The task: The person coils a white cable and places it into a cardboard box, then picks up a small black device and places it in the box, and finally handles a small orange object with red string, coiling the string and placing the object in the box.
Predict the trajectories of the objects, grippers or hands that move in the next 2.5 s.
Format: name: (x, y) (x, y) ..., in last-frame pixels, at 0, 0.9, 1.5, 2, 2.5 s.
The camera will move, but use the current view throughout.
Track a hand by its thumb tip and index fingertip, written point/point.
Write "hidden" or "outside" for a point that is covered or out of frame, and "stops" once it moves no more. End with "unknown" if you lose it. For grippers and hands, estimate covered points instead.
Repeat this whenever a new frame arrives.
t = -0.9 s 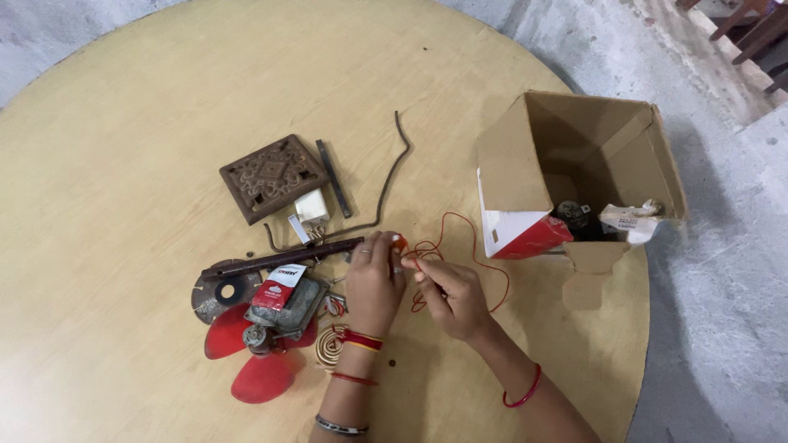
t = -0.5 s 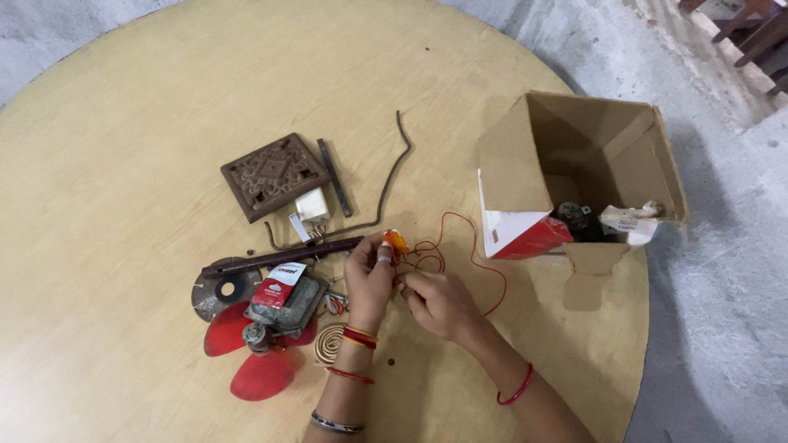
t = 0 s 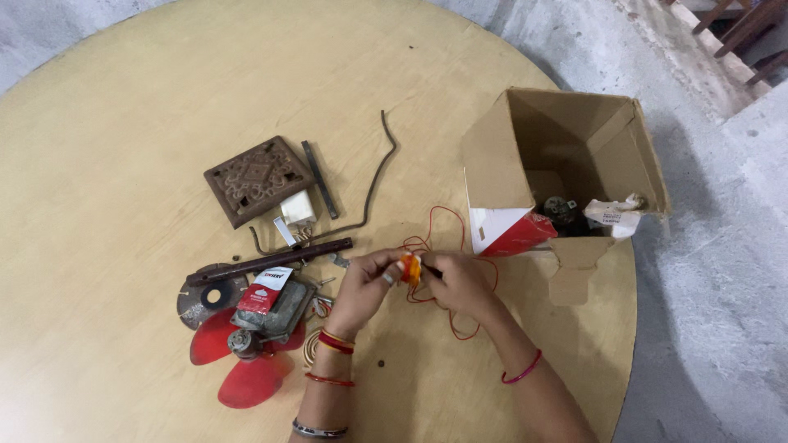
small orange object with red string: (410, 269) (391, 252) (414, 273) (400, 256) (396, 251)
left hand: (401, 264)/(411, 258) (383, 255)/(384, 244) (403, 271)/(410, 262) (391, 258)/(393, 246) (385, 253)/(395, 240)
right hand: (424, 270)/(423, 265) (398, 285)/(399, 279) (429, 259)/(425, 251) (426, 254)/(418, 257) (404, 288)/(397, 286)

